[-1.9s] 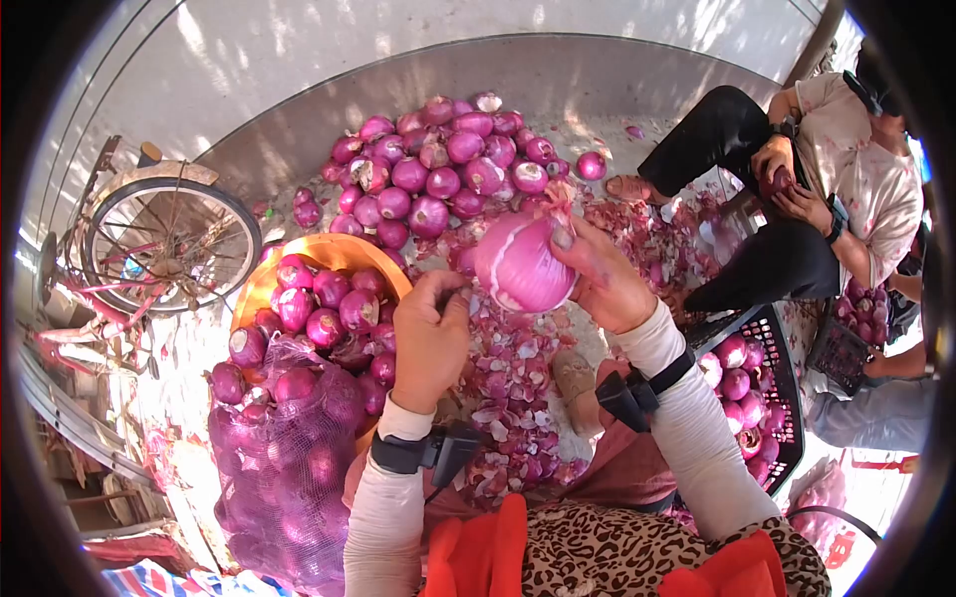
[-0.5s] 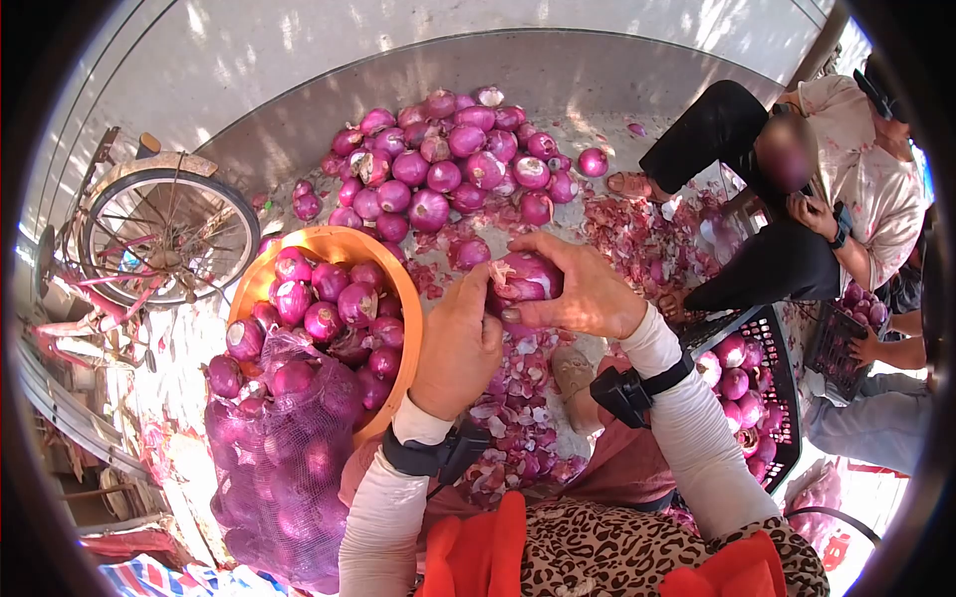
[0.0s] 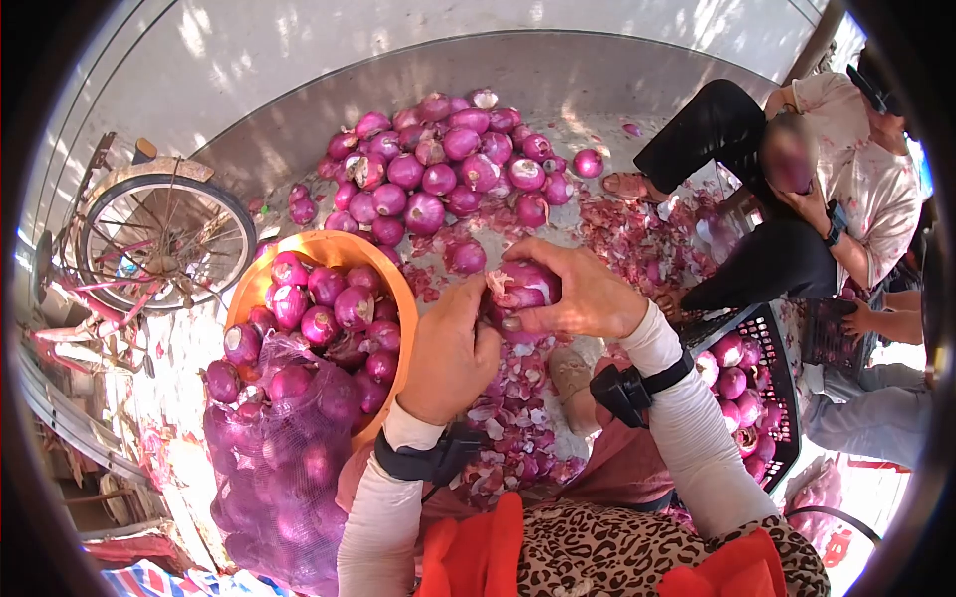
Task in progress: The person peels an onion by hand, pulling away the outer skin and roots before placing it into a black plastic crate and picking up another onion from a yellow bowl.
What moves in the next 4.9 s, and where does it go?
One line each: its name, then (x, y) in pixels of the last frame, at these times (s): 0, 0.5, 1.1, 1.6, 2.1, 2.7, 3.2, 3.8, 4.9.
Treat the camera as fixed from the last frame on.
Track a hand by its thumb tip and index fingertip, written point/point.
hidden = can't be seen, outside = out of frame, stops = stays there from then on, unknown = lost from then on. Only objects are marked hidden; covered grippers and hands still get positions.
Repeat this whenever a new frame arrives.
left hand: (478, 321)/(488, 277) (482, 330)/(492, 298) (492, 332)/(498, 301) (487, 330)/(501, 298) (484, 322)/(494, 284) (487, 330)/(491, 298) (478, 316)/(483, 294) (451, 298)/(457, 281) (476, 312)/(477, 269)
right hand: (519, 327)/(513, 255) (524, 346)/(512, 271) (529, 341)/(514, 266) (535, 345)/(515, 268) (529, 330)/(518, 254) (527, 335)/(516, 263) (520, 333)/(514, 261) (524, 340)/(503, 259) (496, 332)/(504, 240)

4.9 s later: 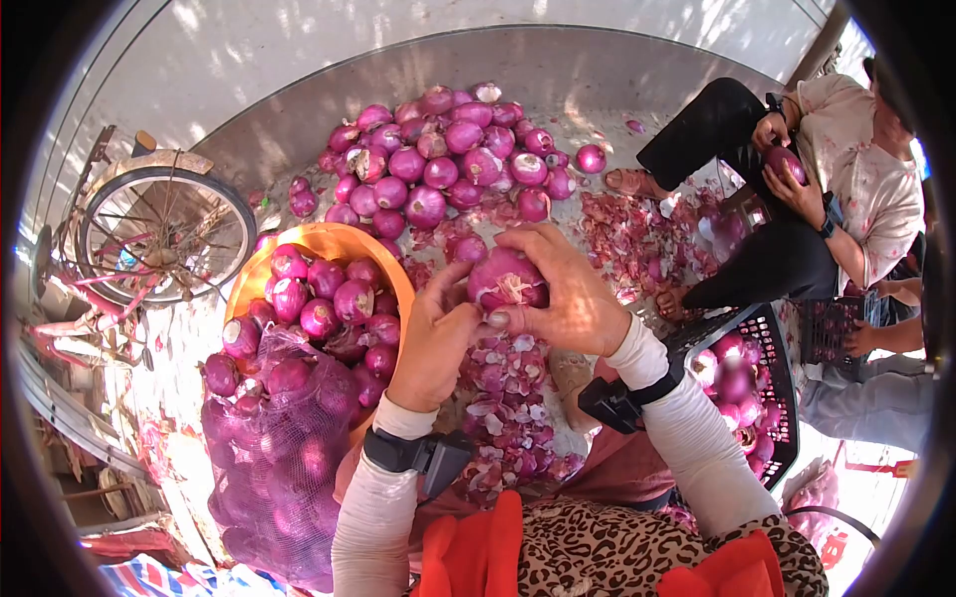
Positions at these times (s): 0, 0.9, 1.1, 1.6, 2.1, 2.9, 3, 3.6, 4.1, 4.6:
large red onion: (506, 285) (513, 277) (513, 278) (523, 266) (523, 273) (552, 229) (549, 235) (509, 278) (520, 297) (512, 297)
left hand: (477, 307)/(478, 263) (484, 301)/(491, 262) (484, 306)/(490, 264) (474, 307)/(483, 266) (493, 311)/(500, 271) (502, 327)/(516, 301) (514, 331)/(520, 303) (482, 286)/(475, 263) (494, 311)/(489, 285) (477, 304)/(472, 291)
right hand: (497, 327)/(506, 234) (517, 285)/(520, 223) (513, 291)/(520, 226) (535, 244)/(526, 218) (533, 246)/(522, 227) (599, 184)/(556, 185) (597, 184)/(559, 184) (507, 318)/(507, 227) (530, 341)/(500, 250) (520, 331)/(502, 254)

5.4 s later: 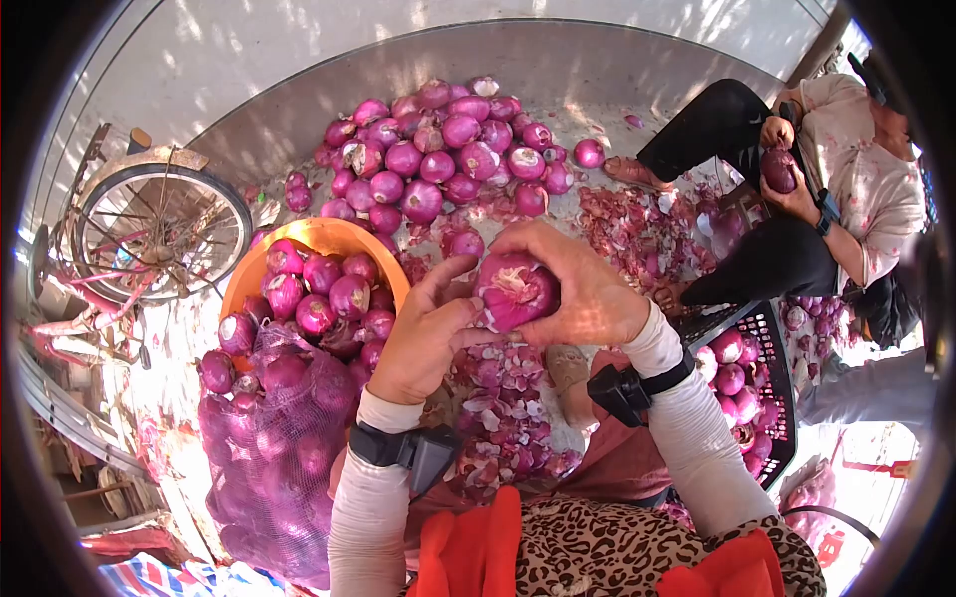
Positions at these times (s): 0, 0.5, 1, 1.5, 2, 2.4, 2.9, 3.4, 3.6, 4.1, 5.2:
large red onion: (517, 290) (508, 294) (520, 272) (528, 268) (483, 290) (492, 294) (485, 295) (477, 281) (474, 279) (468, 282) (467, 282)
left hand: (474, 304)/(477, 259) (481, 315)/(486, 264) (474, 311)/(481, 271) (458, 272)/(477, 258) (419, 256)/(458, 247) (444, 277)/(477, 254) (487, 278)/(470, 259) (493, 298)/(452, 249) (492, 298)/(449, 244) (437, 262)/(448, 244) (471, 266)/(433, 249)
right hand: (524, 334)/(499, 247) (503, 334)/(496, 264) (522, 266)/(517, 225) (537, 251)/(526, 215) (514, 284)/(497, 238) (507, 289)/(504, 243) (513, 299)/(499, 252) (513, 303)/(486, 240) (515, 302)/(480, 235) (521, 265)/(502, 233) (508, 297)/(490, 236)

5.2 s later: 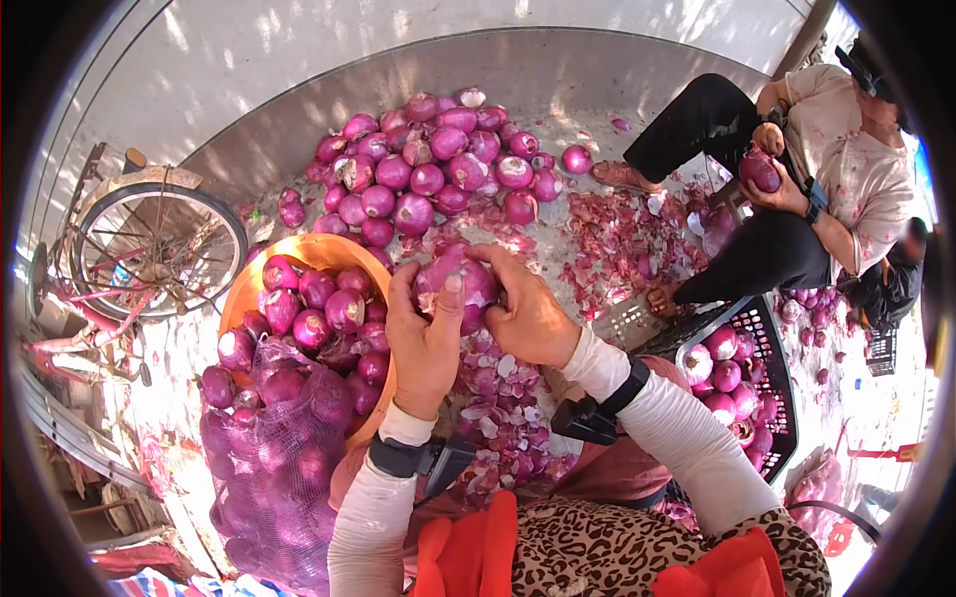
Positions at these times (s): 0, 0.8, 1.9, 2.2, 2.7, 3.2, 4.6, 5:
large red onion: (454, 293) (436, 299) (463, 291) (456, 291) (450, 302) (444, 292) (446, 282) (443, 281)
left hand: (456, 277)/(421, 262) (365, 266)/(412, 260) (413, 277)/(435, 253) (428, 277)/(437, 257) (437, 275)/(437, 263) (447, 279)/(432, 268) (410, 268)/(432, 249) (414, 266)/(426, 249)
right hand: (495, 305)/(475, 247) (491, 316)/(467, 265) (464, 339)/(467, 243) (463, 334)/(465, 243) (473, 325)/(465, 257) (470, 322)/(465, 252) (472, 300)/(467, 251) (485, 306)/(474, 247)

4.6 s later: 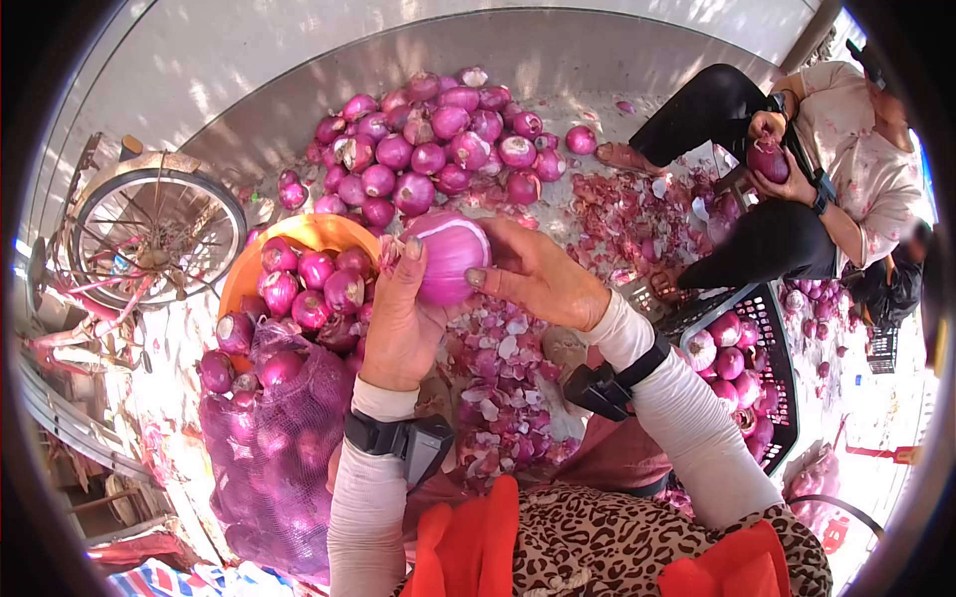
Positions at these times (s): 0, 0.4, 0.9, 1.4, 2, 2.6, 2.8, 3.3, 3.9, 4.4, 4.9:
large red onion: (445, 258) (443, 257) (447, 257) (449, 267) (451, 271) (446, 274) (443, 269) (460, 285) (446, 280) (407, 264) (459, 268)
left hand: (407, 243)/(431, 224) (411, 241)/(425, 224) (402, 241)/(434, 226) (388, 241)/(437, 228) (386, 239)/(435, 234) (364, 239)/(434, 232) (360, 235)/(433, 226) (421, 244)/(449, 244) (382, 235)/(438, 238) (322, 244)/(391, 222) (387, 234)/(444, 228)
right hand: (472, 277)/(468, 227) (486, 284)/(475, 222) (514, 243)/(496, 223) (490, 266)/(484, 214) (497, 284)/(472, 213) (524, 254)/(492, 204) (522, 253)/(494, 223) (482, 292)/(471, 236) (501, 265)/(483, 210) (489, 291)/(473, 237) (468, 313)/(469, 209)

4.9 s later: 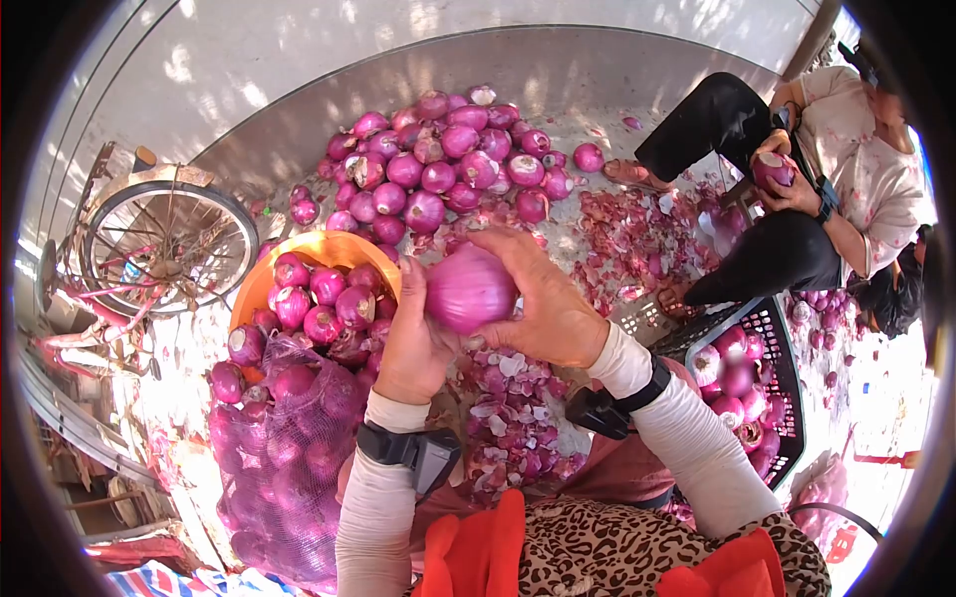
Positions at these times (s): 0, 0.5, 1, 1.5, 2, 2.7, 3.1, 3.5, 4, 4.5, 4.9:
large red onion: (469, 290) (504, 248) (503, 244) (500, 244) (519, 231) (600, 288) (736, 355) (738, 384) hidden hidden hidden
left hand: (399, 257)/(454, 250) (448, 270)/(468, 267) (486, 295)/(482, 284) (478, 297)/(489, 293) (510, 318)/(507, 313) (515, 340)/(513, 328) (511, 343)/(507, 330) (511, 337)/(505, 326) (497, 330)/(486, 320) (532, 373)/(528, 353) (525, 379)/(520, 361)
right hand: (477, 333)/(479, 234) (524, 230)/(510, 224) (526, 228)/(514, 223) (530, 224)/(508, 223) (567, 203)/(512, 201) (647, 291)/(606, 235) (745, 344)/(743, 335) (745, 379)/(754, 372) (694, 343)/(699, 335) (505, 299)/(502, 281) (474, 272)/(470, 257)

